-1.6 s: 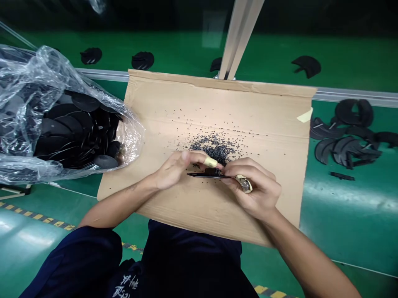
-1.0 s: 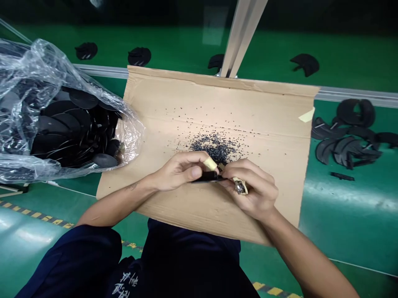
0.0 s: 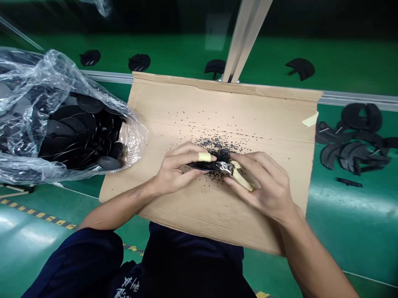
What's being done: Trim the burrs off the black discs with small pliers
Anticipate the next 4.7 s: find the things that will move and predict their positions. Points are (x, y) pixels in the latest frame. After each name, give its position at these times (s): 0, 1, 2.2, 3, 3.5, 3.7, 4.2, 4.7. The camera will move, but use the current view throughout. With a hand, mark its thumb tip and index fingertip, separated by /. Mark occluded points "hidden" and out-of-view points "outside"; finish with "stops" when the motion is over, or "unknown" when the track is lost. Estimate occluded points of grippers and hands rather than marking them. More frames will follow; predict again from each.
small pliers with yellow handles: (235, 172) (236, 171) (220, 186) (228, 176) (259, 173) (239, 183) (250, 168) (262, 160)
black disc with curved piece attached: (203, 166) (204, 170) (232, 183) (177, 101) (145, 54) stops
curved black plastic piece: (215, 67) (215, 67) (215, 67) (215, 67) (225, 119) (215, 180) (223, 172) (227, 185)
left hand: (208, 167)/(217, 157) (212, 173)/(217, 160) (219, 165)/(218, 163) (195, 61)/(193, 61) (207, 109)/(215, 109) (207, 168)/(210, 171) (78, 98)/(86, 98) (216, 167)/(214, 163)
right hand: (225, 177)/(228, 153) (229, 175)/(228, 162) (222, 183)/(222, 178) (230, 174)/(228, 164) (232, 168)/(247, 155) (225, 178)/(224, 175) (231, 164)/(233, 159) (238, 169)/(237, 157)

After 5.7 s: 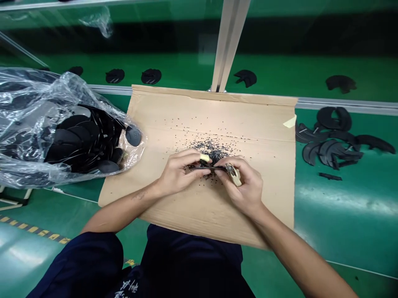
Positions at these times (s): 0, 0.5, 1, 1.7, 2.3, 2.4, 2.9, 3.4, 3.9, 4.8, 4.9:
small pliers with yellow handles: (233, 173) (228, 179) (227, 180) (225, 169) (223, 172) (224, 171) (229, 167) (233, 186) (228, 169) (225, 172) (227, 167)
curved black plastic piece: (210, 169) (206, 173) (202, 176) (196, 167) (197, 171) (197, 170) (200, 167) (207, 169) (206, 171) (204, 173) (206, 176)
black disc: (209, 167) (204, 171) (200, 175) (195, 166) (197, 170) (197, 169) (200, 165) (207, 168) (206, 171) (204, 172) (206, 175)
left hand: (212, 170)/(212, 162) (209, 177)/(213, 163) (208, 178)/(209, 169) (205, 172)/(207, 161) (208, 176)/(209, 166) (207, 175)/(209, 165) (204, 170)/(207, 161) (198, 166)/(209, 162) (197, 168)/(208, 163) (203, 174)/(208, 167) (200, 174)/(209, 168)
right hand: (217, 168)/(220, 166) (217, 173)/(215, 174) (211, 177)/(212, 177) (221, 167)/(216, 160) (226, 164)/(219, 169) (227, 164)/(220, 166) (216, 166)/(218, 159) (220, 176)/(217, 172) (228, 163)/(223, 160) (229, 163)/(223, 164) (233, 160)/(225, 159)

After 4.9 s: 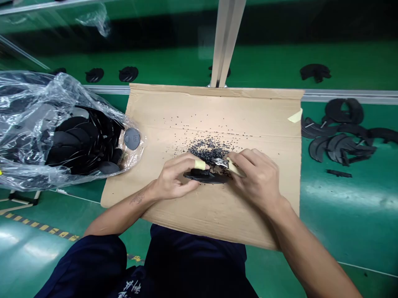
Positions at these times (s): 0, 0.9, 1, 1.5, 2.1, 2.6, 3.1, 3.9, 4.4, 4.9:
small pliers with yellow handles: (228, 166) (246, 167) (243, 175) (237, 166) (234, 168) (227, 185) (245, 158) (243, 159) (240, 163) (239, 169)
curved black plastic piece: (205, 176) (223, 171) (221, 177) (190, 57) (152, 69) stops
black disc: (205, 175) (223, 171) (221, 176) (190, 54) (152, 69) stops
curved black plastic piece: (226, 71) (226, 71) (226, 71) (226, 71) (207, 67) (205, 178) (218, 168) (218, 174) (213, 173) (212, 168)
black disc: (132, 138) (132, 138) (132, 138) (132, 138) (132, 138) (132, 138) (132, 133) (215, 167) (211, 166) (210, 167)
left hand: (200, 174)/(208, 168) (219, 174)/(223, 164) (215, 158)/(225, 162) (179, 64)/(181, 69) (205, 65)/(200, 63) (197, 170)/(199, 173) (130, 136)/(128, 128) (208, 162)/(217, 147) (211, 162)/(212, 149) (210, 167)/(216, 159)
right hand: (234, 159)/(226, 158) (227, 166)/(231, 162) (233, 166)/(230, 168) (237, 163)/(230, 158) (238, 166)/(228, 159) (220, 177)/(212, 176) (224, 158)/(231, 159) (222, 162)/(229, 162) (220, 162)/(227, 163) (218, 165)/(223, 160)

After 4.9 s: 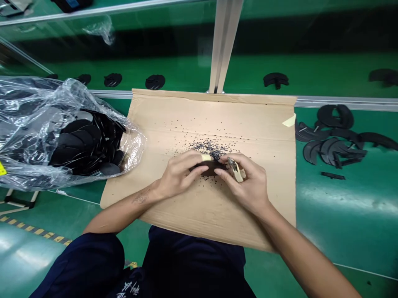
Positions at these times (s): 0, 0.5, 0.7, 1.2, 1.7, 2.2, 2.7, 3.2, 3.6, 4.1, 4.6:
small pliers with yellow handles: (235, 170) (232, 179) (230, 180) (230, 179) (237, 172) (224, 171) (224, 174) (224, 167) (220, 180) (231, 167) (227, 173)
curved black plastic piece: (210, 169) (207, 172) (204, 175) (203, 172) (196, 168) (199, 171) (202, 173) (198, 166) (206, 170) (208, 173) (208, 174)
black disc: (208, 167) (205, 170) (203, 174) (202, 172) (196, 167) (199, 171) (202, 173) (198, 166) (206, 170) (208, 173) (208, 174)
left hand: (208, 169)/(213, 160) (210, 177)/(214, 162) (212, 179)/(212, 166) (212, 180)/(215, 165) (208, 172)/(211, 159) (207, 174)/(212, 164) (210, 179)/(214, 169) (206, 169)/(211, 160) (203, 168)/(207, 164) (198, 168)/(210, 165) (202, 172)/(210, 167)
right hand: (216, 166)/(220, 161) (215, 174)/(215, 173) (214, 176)/(213, 174) (212, 174)/(214, 174) (221, 168)/(218, 161) (222, 166)/(216, 162) (227, 165)/(221, 167) (227, 162)/(219, 156) (220, 169)/(214, 170) (229, 161)/(221, 156) (226, 163)/(221, 159)

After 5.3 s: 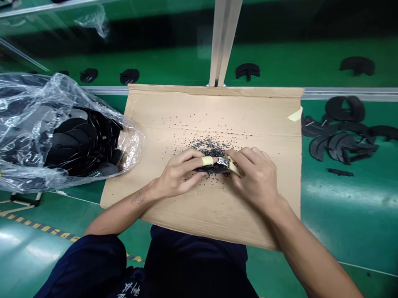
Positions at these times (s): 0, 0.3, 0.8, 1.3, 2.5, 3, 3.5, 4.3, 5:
small pliers with yellow handles: (229, 164) (234, 173) (235, 175) (227, 179) (242, 174) (242, 161) (246, 160) (251, 161) (235, 170)
curved black plastic piece: (210, 167) (209, 170) (212, 152) (174, 66) (135, 72) stops
black disc: (210, 167) (209, 170) (212, 152) (174, 66) (135, 72) stops
curved black plastic piece: (248, 70) (248, 70) (248, 70) (248, 70) (218, 161) (227, 158) (226, 162) (222, 169) (213, 176)
black disc: hidden hidden hidden hidden hidden (111, 142) (118, 131) (220, 161) (210, 170)
left hand: (205, 171)/(217, 159) (207, 171)/(215, 160) (206, 140)/(209, 142) (174, 49)/(175, 57) (206, 169)/(208, 164) (112, 137)/(116, 134) (109, 124)/(112, 120) (207, 167)/(210, 163) (211, 168)/(209, 156)
right hand: (236, 160)/(224, 152) (224, 169)/(221, 166) (237, 164)/(227, 161) (234, 169)/(224, 168) (222, 168)/(223, 166) (219, 158)/(227, 156) (221, 157)/(230, 161) (227, 162)/(222, 153) (213, 169)/(218, 169)

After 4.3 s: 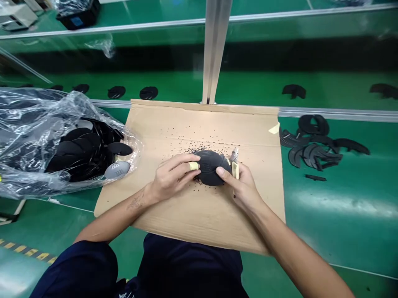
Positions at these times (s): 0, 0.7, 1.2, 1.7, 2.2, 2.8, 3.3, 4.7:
small pliers with yellow handles: (235, 165) (223, 173) (222, 174) (221, 176) (222, 181) (222, 184) (221, 186) (212, 182)
curved black plastic piece: (213, 175) (205, 182) (205, 182) (203, 182) (203, 176) (204, 179) (203, 182) (194, 184)
black disc: (210, 166) (201, 174) (201, 174) (200, 175) (199, 173) (199, 175) (197, 178) (192, 180)
left hand: (199, 171)/(201, 167) (202, 172)/(201, 161) (203, 174)/(198, 164) (202, 175)/(198, 165) (203, 176)/(202, 168) (202, 181)/(206, 165) (200, 184)/(201, 173) (203, 186)/(202, 177)
right hand: (215, 165)/(212, 159) (204, 172)/(209, 174) (203, 173)/(208, 174) (203, 173)/(207, 175) (204, 176)/(206, 174) (208, 179)/(206, 177) (207, 180)/(204, 179) (213, 173)/(207, 175)

